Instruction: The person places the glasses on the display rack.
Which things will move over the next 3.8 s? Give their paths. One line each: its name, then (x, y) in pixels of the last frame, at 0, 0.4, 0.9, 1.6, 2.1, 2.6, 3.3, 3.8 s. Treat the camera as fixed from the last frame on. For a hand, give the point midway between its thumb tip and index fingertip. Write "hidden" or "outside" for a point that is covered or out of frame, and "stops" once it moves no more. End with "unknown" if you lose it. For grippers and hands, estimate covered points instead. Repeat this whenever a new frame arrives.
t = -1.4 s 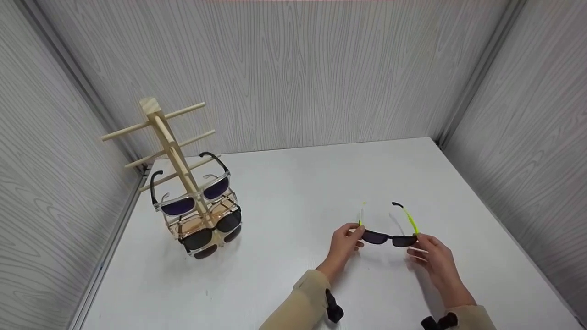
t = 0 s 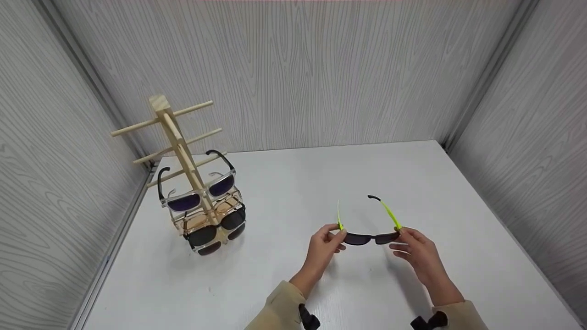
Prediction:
black sunglasses with neon yellow arms: (372, 237) (363, 238) (353, 236) (342, 231) (334, 227) (327, 221) (317, 212) (309, 205)
left hand: (341, 225) (332, 227) (321, 226) (308, 221) (300, 219) (292, 214) (280, 207) (271, 200)
right hand: (392, 226) (383, 226) (372, 223) (361, 215) (353, 211) (347, 203) (337, 193) (329, 184)

